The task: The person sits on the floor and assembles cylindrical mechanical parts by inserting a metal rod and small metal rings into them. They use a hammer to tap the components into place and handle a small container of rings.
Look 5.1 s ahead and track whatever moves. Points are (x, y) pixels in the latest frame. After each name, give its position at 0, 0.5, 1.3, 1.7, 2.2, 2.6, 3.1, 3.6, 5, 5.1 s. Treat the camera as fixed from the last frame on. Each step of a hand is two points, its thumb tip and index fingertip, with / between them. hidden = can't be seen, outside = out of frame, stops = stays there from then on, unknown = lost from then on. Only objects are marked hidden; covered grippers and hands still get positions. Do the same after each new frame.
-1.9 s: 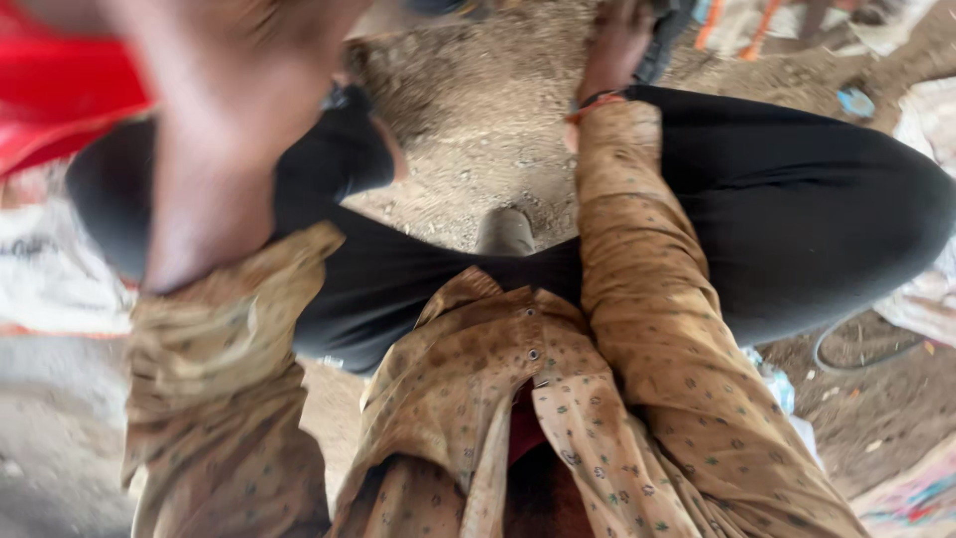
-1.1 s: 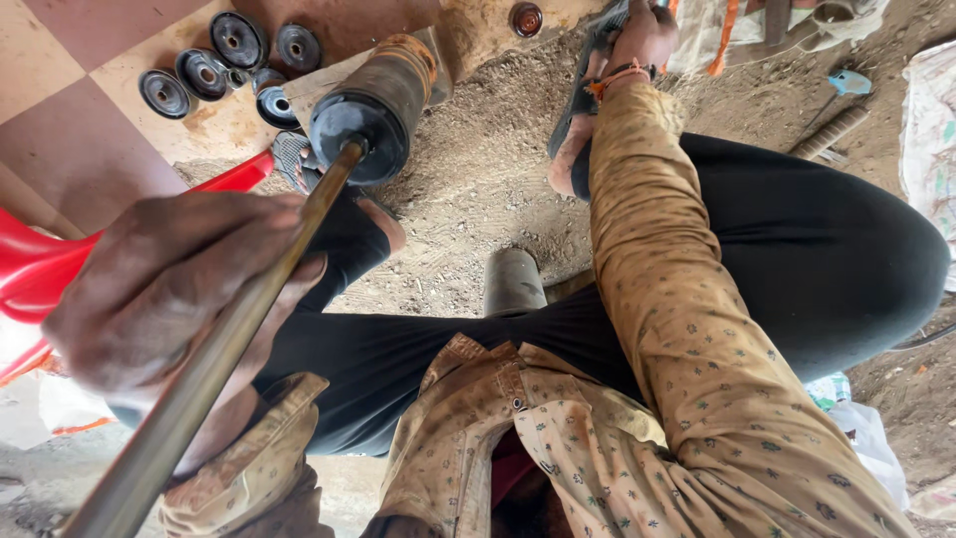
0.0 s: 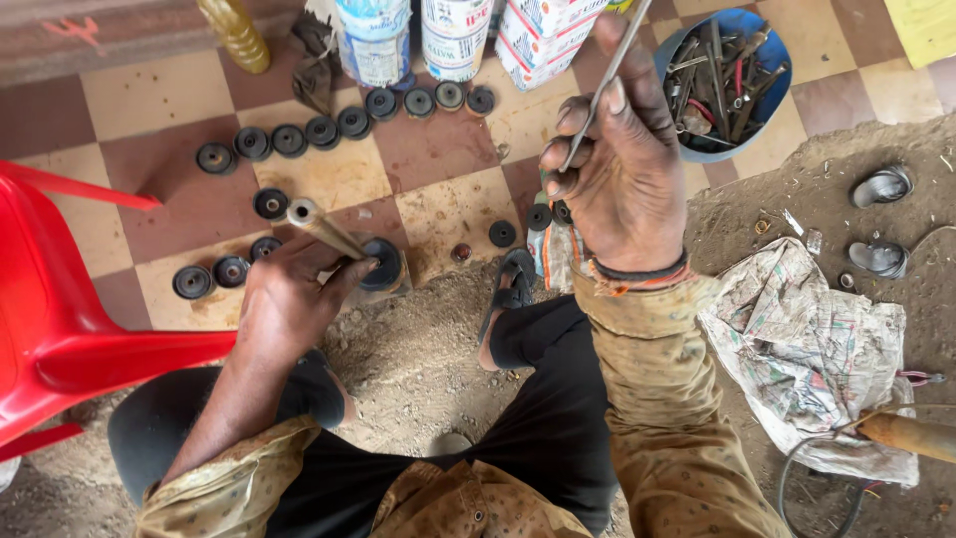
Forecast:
shock absorber cylinder with long piston rod: (373, 263) (386, 264) (385, 264) (371, 266) (386, 272) stops
thin metal rod: (605, 82) (614, 86) (563, 122) (482, 218) (441, 268) (415, 284) (411, 287) (412, 290) (416, 300) (416, 300)
left hand: (367, 269)/(359, 247) (379, 267)/(367, 246) (375, 268)/(367, 247) (372, 274)/(362, 255) (383, 278)/(377, 264) (384, 279)/(375, 266) (386, 281)/(377, 266) (384, 314)/(342, 251) (413, 301)/(360, 263) (412, 301)/(361, 264)
right hand: (620, 111)/(608, 48) (620, 103)/(618, 61) (551, 161)/(547, 132) (478, 249)/(473, 224) (439, 294)/(433, 288) (417, 309)/(410, 307) stops

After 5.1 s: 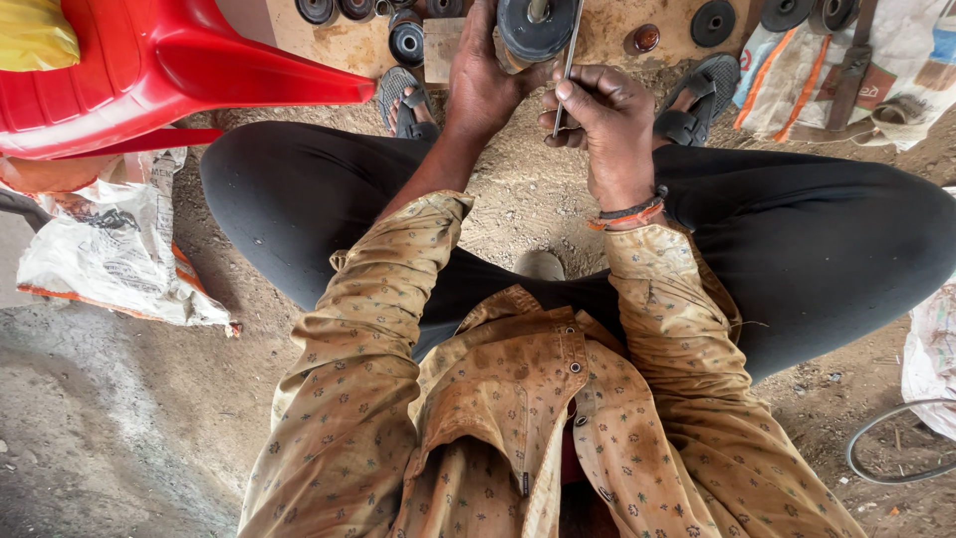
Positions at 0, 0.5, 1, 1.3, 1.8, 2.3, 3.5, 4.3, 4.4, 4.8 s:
shock absorber cylinder with long piston rod: (535, 24) (535, 26) (534, 29) (532, 31) (532, 36) (531, 39) (529, 44) stops
thin metal rod: (569, 63) (567, 66) (560, 70) (558, 71) (559, 76) stops
left hand: (558, 70)/outside (557, 71)/outside (553, 69)/outside (554, 67)/outside (555, 68)/(512, 4) (552, 69)/(510, 10) (551, 66)/(511, 15) stops
right hand: (565, 83)/(558, 75) (563, 83)/(557, 77) (556, 84)/(550, 78) (556, 84)/(550, 79) (556, 87)/(551, 82) (550, 94)/(547, 91) (554, 88)/(549, 83) (559, 84)/(557, 81) stops

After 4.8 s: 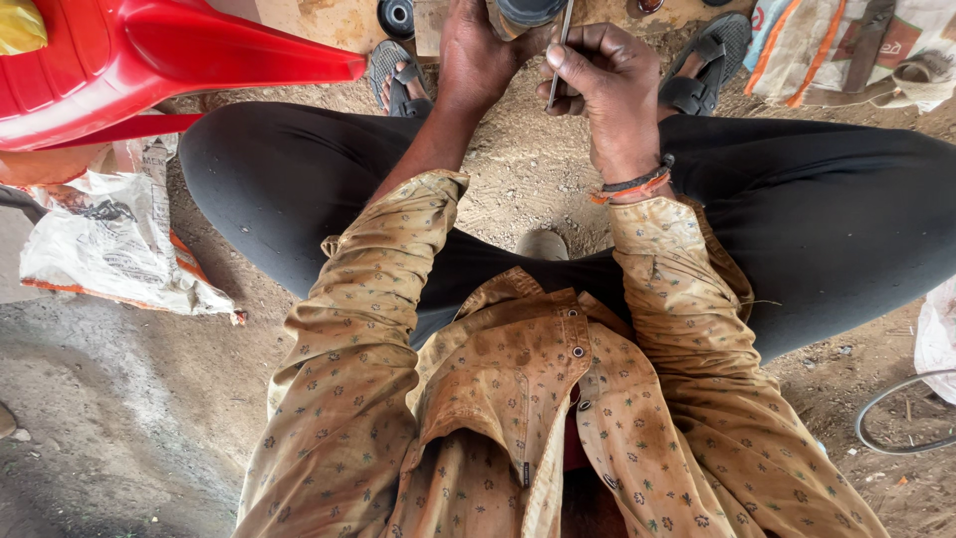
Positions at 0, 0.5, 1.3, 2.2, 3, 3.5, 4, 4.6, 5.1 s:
shock absorber cylinder with long piston rod: (527, 12) (524, 13) (525, 14) (524, 14) (524, 17) (526, 18) (523, 21) (525, 18) outside
thin metal rod: (562, 45) (555, 47) (564, 45) (560, 47) (565, 47) (559, 65) (552, 64) (567, 53) (605, 2)
right hand: (557, 49)/(558, 48) (551, 53)/(552, 54) (557, 47)/(564, 45) (550, 50)/(561, 49) (563, 40)/(561, 42) (553, 83)/(554, 81) (545, 80)/(547, 79) (561, 63)/(561, 65) (580, 48)/(575, 49)

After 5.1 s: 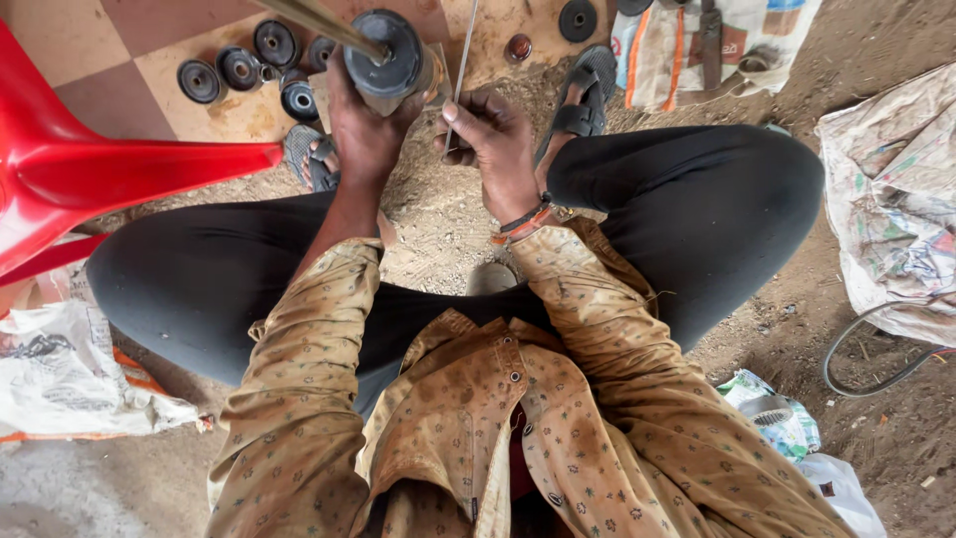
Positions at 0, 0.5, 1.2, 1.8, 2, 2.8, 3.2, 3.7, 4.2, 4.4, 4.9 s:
shock absorber cylinder with long piston rod: (382, 57) (384, 56) (385, 59) (390, 63) (378, 64) (394, 22) (396, 18) (403, 19) outside outside outside
thin metal rod: (463, 67) (453, 70) (451, 72) (460, 66) (503, 36) (545, 33) (575, 64) (578, 64) (619, 40) (631, 32) (631, 32)
left hand: (425, 100)/(354, 40) (423, 95)/(344, 31) (423, 104)/(346, 37) (377, 116)/(318, 51) (400, 112)/(319, 51) (404, 16)/outside (392, 14)/outside (395, 31)/outside (392, 11)/outside (385, 15)/outside outside
right hand: (453, 108)/(451, 109) (445, 106)/(444, 107) (447, 100)/(441, 108) (460, 86)/(451, 86) (490, 65)/(484, 62) (529, 42)/(528, 47) (557, 45)/(562, 51) (569, 45)/(569, 49) (596, 33)/(598, 32) (492, 58)/(473, 82) (439, 21)/(415, 48)

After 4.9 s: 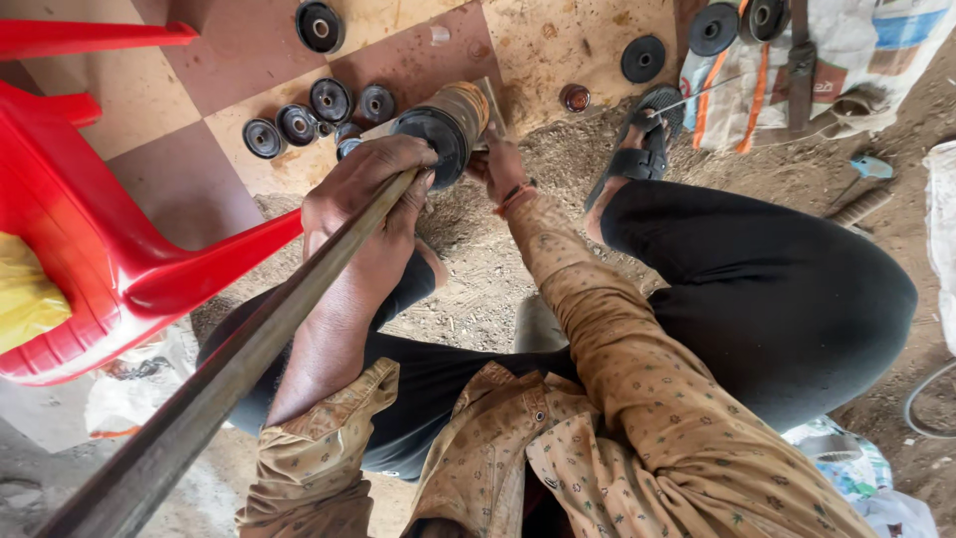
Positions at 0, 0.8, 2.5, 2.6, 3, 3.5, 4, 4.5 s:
shock absorber cylinder with long piston rod: (430, 146) (426, 185) (418, 152) (417, 144) (430, 122) (440, 138) (437, 141) (430, 144)
small white container of metal rings: hidden hidden hidden hidden outside outside outside (603, 5)
short metal pin: (493, 108) (610, 80) stops
left hand: (429, 172)/(421, 151) (424, 197)/(408, 179) (412, 195)/(394, 164) (412, 191)/(394, 162) (413, 206)/(397, 183) (420, 202)/(397, 180) (420, 210)/(396, 181) (420, 209)/(387, 173)
right hand: (486, 107)/(461, 127) outside outside unknown

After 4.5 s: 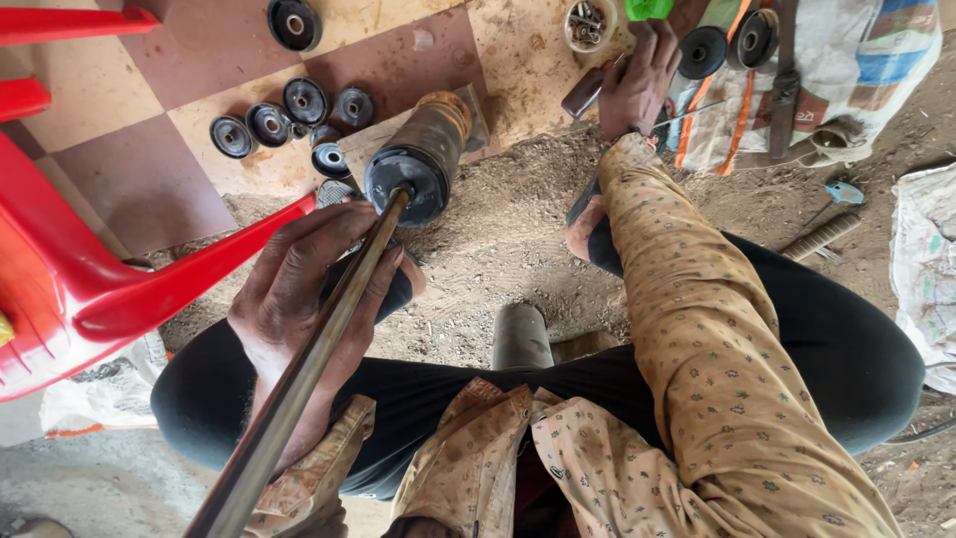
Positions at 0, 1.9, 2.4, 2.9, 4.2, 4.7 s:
shock absorber cylinder with long piston rod: (406, 185) (402, 198) (407, 202) (402, 194) (414, 216) (412, 211)
left hand: (396, 249)/(361, 216) (395, 239)/(368, 216) (404, 246)/(362, 204) (390, 227)/(364, 211) (416, 267)/(381, 225) (403, 253)/(375, 240)

